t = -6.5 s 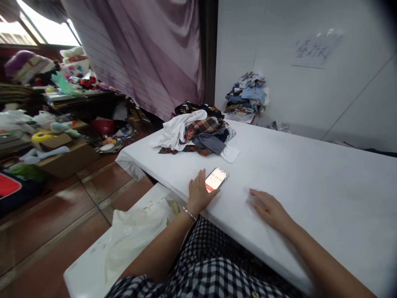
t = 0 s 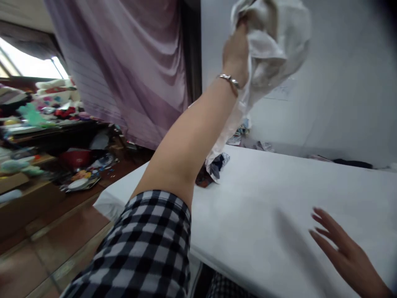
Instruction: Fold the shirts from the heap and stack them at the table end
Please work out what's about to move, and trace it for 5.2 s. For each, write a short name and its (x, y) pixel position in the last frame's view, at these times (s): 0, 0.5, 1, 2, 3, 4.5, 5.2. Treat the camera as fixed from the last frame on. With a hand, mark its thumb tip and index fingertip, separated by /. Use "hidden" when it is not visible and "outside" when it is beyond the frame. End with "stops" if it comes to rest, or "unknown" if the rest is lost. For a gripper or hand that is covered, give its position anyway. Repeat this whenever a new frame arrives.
white satin shirt: hidden (368, 178) (331, 248) (327, 259) (296, 230) (327, 217) (313, 226)
right hand: (314, 230)/(320, 204) outside outside outside (393, 168)/(382, 173) outside outside

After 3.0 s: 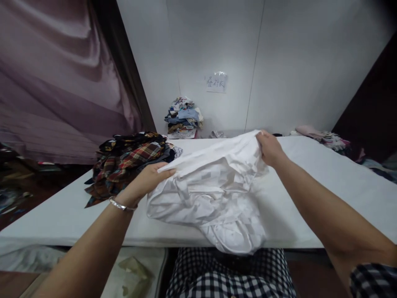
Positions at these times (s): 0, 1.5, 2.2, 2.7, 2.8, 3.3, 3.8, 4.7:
white satin shirt: (214, 190) (245, 176) (239, 185) (229, 179) (229, 179) (227, 186) (221, 179) (235, 172)
left hand: (177, 171)/(176, 167) (245, 108)/(238, 102) (201, 185)/(195, 179) (205, 198)/(202, 193) (201, 192)/(198, 188) (191, 170)/(188, 171) (186, 150)/(182, 149) (201, 177)/(195, 173)
right hand: (256, 133)/(254, 138) (283, 140)/(278, 145) (285, 196)/(281, 190) (269, 177)/(267, 175) (270, 173)/(267, 172) (247, 154)/(247, 153) (245, 148)/(245, 147) (284, 159)/(286, 161)

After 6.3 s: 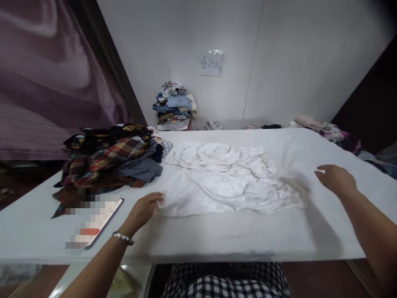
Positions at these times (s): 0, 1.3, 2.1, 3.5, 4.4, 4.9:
white satin shirt: (226, 180) (216, 180) (216, 182) (225, 180) (219, 186) (224, 183)
left hand: (152, 200)/(160, 199) (167, 173)/(165, 176) unknown
right hand: (316, 165)/(312, 167) (263, 158)/(261, 159) (235, 134)/(236, 135) (289, 210)/(279, 197) (251, 150)/(258, 153) (262, 149)/(263, 152)

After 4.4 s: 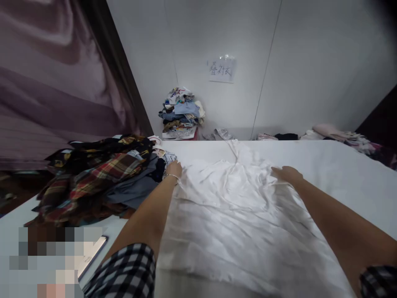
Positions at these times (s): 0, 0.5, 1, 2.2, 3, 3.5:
white satin shirt: (233, 215) (239, 211) (239, 212) (248, 218) (242, 210) (247, 223)
left hand: (183, 165)/(181, 165) (190, 159)/(187, 161) (184, 167)/(177, 161) outside/(212, 274) (292, 273)/(289, 264) (295, 285)/(292, 257)
right hand: (272, 169)/(280, 171) (286, 167)/(287, 170) (289, 169)/(295, 167) outside (365, 264)/(345, 243) outside

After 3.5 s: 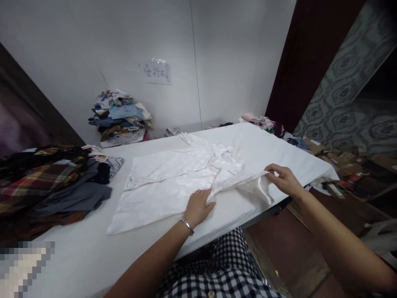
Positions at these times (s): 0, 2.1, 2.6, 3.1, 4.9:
white satin shirt: (183, 182) (188, 179) (195, 166) (187, 167) (184, 167)
left hand: (214, 203)/(213, 191) (124, 231)/(128, 231) (134, 180)/(133, 182) (149, 180)/(149, 175) (139, 181)/(138, 180)

